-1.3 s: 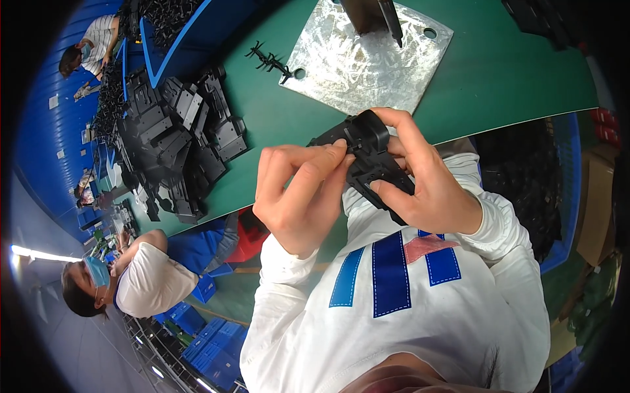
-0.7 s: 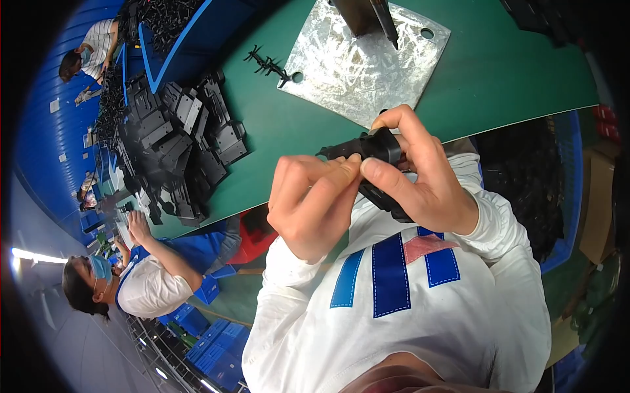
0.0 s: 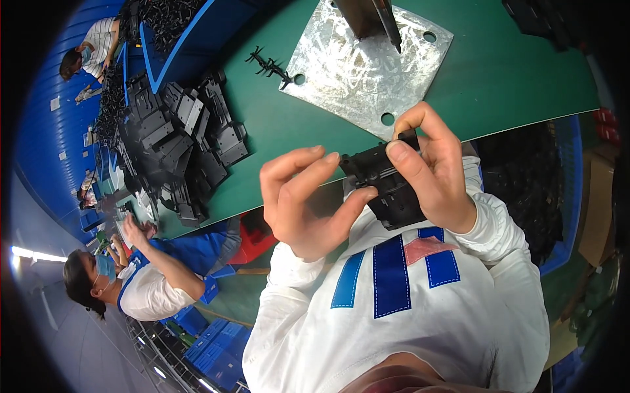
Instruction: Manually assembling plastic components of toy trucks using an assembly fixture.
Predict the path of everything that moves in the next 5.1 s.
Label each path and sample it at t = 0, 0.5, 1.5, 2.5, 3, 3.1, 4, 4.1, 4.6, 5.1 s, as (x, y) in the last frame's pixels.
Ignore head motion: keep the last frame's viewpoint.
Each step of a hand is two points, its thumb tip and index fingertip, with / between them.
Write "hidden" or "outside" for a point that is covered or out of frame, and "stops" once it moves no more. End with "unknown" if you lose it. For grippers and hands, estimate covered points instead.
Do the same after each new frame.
black plastic toy truck chassis: (390, 183) (392, 184) (386, 215) (380, 207) (431, 164) (442, 156) (448, 131) stops
left hand: (367, 181)/(336, 158) (372, 187)/(360, 166) (349, 252)/(356, 192) (345, 250)/(330, 156) (355, 181)/(327, 86) (349, 150)/(323, 81) (376, 107)/(364, 79) (378, 107)/(364, 79) (377, 104)/(364, 79) (376, 101)/(364, 78)
right hand: (389, 147)/(402, 140) (393, 151)/(407, 142) (343, 162)/(329, 177) (370, 228)/(340, 177) (418, 125)/(373, 120) (428, 103)/(385, 114) (435, 72)/(391, 75) stops

